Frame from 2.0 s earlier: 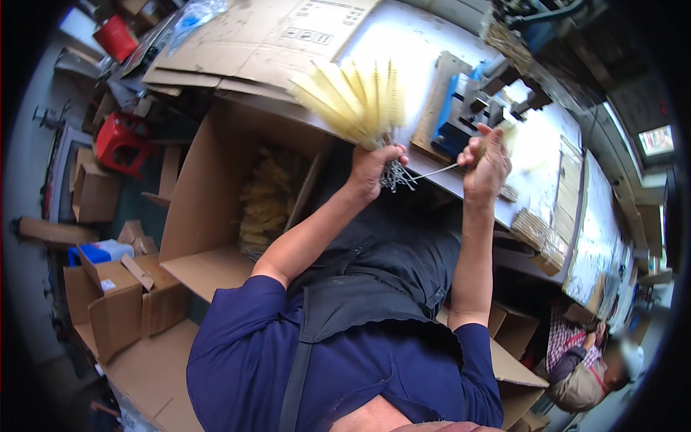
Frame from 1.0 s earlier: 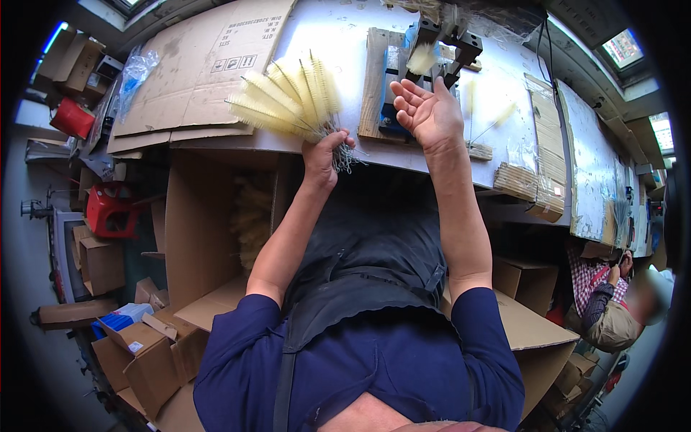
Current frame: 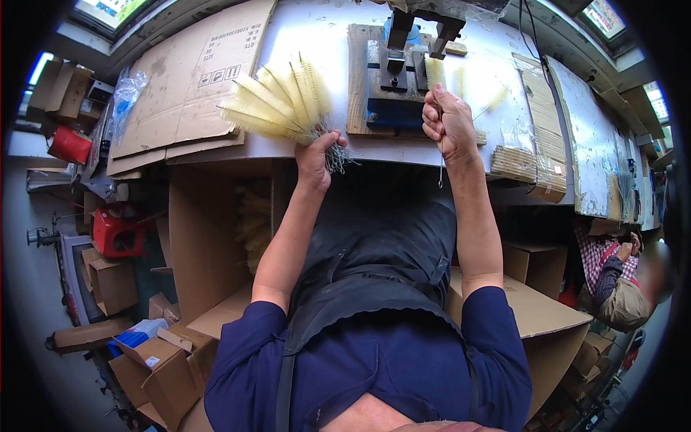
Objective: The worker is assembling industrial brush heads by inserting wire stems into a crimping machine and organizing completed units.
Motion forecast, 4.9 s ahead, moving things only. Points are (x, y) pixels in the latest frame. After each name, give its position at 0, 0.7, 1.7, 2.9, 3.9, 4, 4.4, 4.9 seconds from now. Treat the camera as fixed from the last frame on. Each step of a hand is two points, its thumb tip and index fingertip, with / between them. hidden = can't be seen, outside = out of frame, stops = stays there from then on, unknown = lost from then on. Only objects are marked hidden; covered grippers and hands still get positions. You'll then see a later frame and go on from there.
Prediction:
bunch of yellow wire-stem brushes: (286, 108) (287, 109) (274, 123) (280, 113) (300, 96) (301, 94) (312, 113) (316, 115)
yellow wire-stem brush: (436, 86) (485, 85) (475, 101) (475, 101) hidden hidden hidden hidden
yellow wire-stem brush: hidden hidden (397, 80) (435, 92) (469, 89) stops
left hand: (336, 134)/(329, 122) (336, 133)/(328, 123) (333, 139)/(326, 132) (339, 128)/(330, 120) (349, 124)/(344, 118) (348, 120)/(344, 114) (360, 145)/(357, 132) (370, 158)/(367, 138)
right hand: (439, 85)/(431, 99) (480, 79)/(483, 83) (406, 74)/(388, 84) (442, 90)/(429, 101) (494, 80)/(487, 87) (500, 84)/(505, 87) (368, 102)/(370, 97) (361, 99)/(362, 97)

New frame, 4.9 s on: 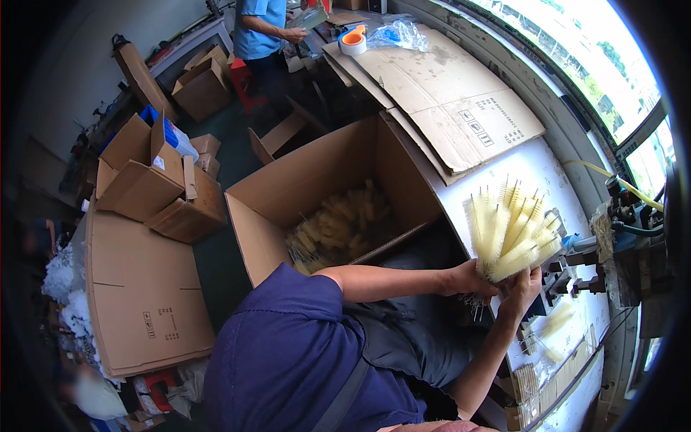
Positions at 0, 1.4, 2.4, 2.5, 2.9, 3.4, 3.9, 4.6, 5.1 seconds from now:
bunch of yellow wire-stem brushes: (505, 238) (509, 238) (484, 189) stops
yellow wire-stem brush: hidden (574, 286) (544, 278) (546, 276) (568, 265) (541, 273) (551, 298) (559, 338) (556, 323)
left hand: (498, 294)/(507, 282) (502, 285)/(516, 282) (489, 239)/(492, 228) stops
right hand: (527, 261)/(525, 258) (579, 295)/(568, 271) (551, 278)/(540, 275) (553, 276)/(542, 271) (571, 279)/(548, 261) (547, 275)/(535, 268) (556, 300)/(545, 296) (562, 332)/(551, 331) (562, 344)/(562, 347)

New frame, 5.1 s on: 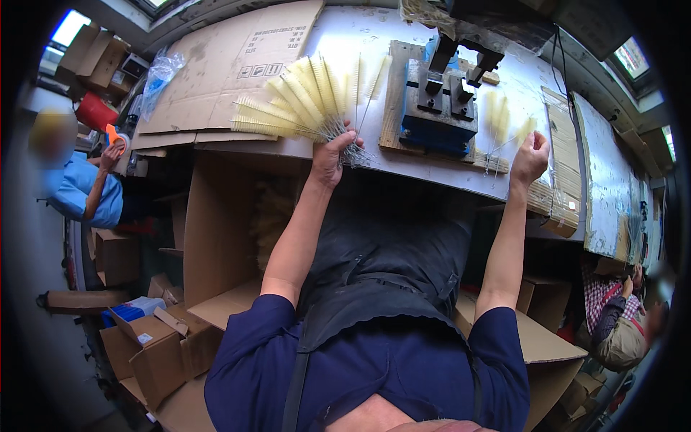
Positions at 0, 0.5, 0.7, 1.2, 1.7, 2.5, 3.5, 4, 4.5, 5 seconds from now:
bunch of yellow wire-stem brushes: (304, 106) (331, 129) (313, 135) (308, 110) (332, 109) (364, 121) (300, 94) (305, 95) (308, 95) (338, 135)
yellow wire-stem brush: hidden (386, 103) (450, 109) (429, 94) (438, 70) (428, 124) (470, 112) (525, 136) stops
left hand: (354, 135)/(348, 124) (378, 171)/(374, 155) (368, 171)/(365, 155) (364, 135)/(356, 124) (380, 135)/(373, 129) (397, 165)/(394, 153) (350, 122)/(345, 112) (350, 121)/(345, 112) (354, 118)/(350, 113) (386, 171)/(381, 162)
right hand: (529, 132)/(532, 134) (387, 105)/(385, 108) (457, 105)/(435, 103) (439, 87)/(420, 97) (468, 87)/(430, 94) (451, 118)/(439, 136) (474, 114)/(470, 129) (523, 136)/(511, 148) (529, 140)/(530, 139) (407, 116)/(398, 120)

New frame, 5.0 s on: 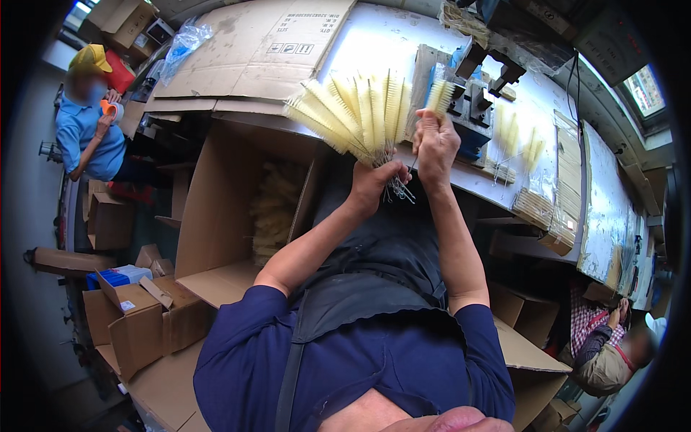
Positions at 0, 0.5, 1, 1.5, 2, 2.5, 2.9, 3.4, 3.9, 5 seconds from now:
bunch of yellow wire-stem brushes: (358, 121) (336, 107) (324, 84) (324, 85) (317, 86) (315, 86) (319, 85) (334, 87) (333, 85) (246, 58)
yellow wire-stem brush: (435, 108) (454, 104) (462, 73) (438, 116) (479, 122) (485, 120) (513, 126) (519, 140) (519, 140) hidden
left hand: (400, 163)/(396, 154) (388, 142)/(379, 131) (373, 113)/(366, 106) (370, 113)/(364, 107) (366, 114)/(361, 107) (365, 115)/(359, 108) (366, 113)/(361, 106) (377, 114)/(371, 111) (375, 112)/(372, 111) (290, 82)/(290, 77)
right hand: (429, 113)/(419, 116) (457, 104)/(441, 106) (481, 94)/(445, 94) (442, 100)/(422, 110) (479, 117)/(466, 120) (486, 108)/(477, 114) (515, 120)/(503, 126) (448, 177)/(445, 171) (398, 218)/(399, 217) (352, 168)/(351, 168)

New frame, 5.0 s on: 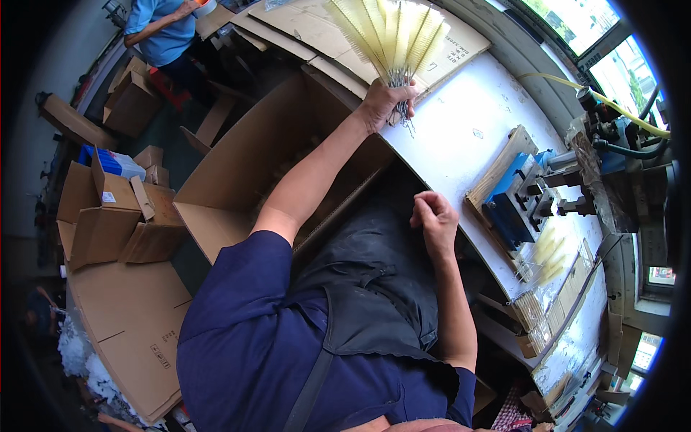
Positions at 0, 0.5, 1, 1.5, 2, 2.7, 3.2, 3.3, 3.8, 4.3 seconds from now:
bunch of yellow wire-stem brushes: (393, 43) (462, 100) (461, 102) (478, 105) (469, 106) (469, 110) (468, 112) (465, 109) (467, 109) (461, 103)
left hand: (418, 94)/(418, 89) (455, 146)/(454, 140) (463, 152)/(463, 141) (466, 154)/(466, 143) (461, 158)/(461, 149) (462, 162)/(462, 151) (463, 157)/(462, 149) (461, 162)/(459, 160) (467, 162)/(461, 158) (463, 152)/(462, 146)
right hand: (420, 201)/(418, 200) (421, 196)/(417, 201) (425, 206)/(425, 189) (403, 12)/(368, 6) (411, 45)/(380, 52) outside (389, 29)/(350, 36) (383, 37)/(344, 47) (359, 72)/(349, 83) (405, 190)/(396, 193)

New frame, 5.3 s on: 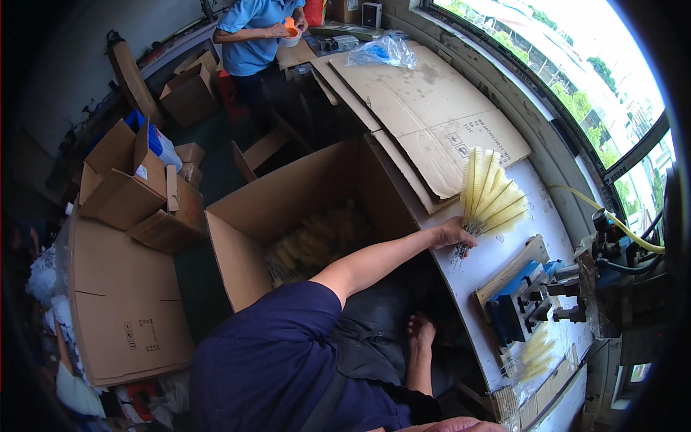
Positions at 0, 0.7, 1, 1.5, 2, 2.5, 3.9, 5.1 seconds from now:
right hand: (419, 316)/(418, 313) (419, 319)/(415, 318) (429, 321)/(427, 320) (525, 354)/(507, 348) unknown

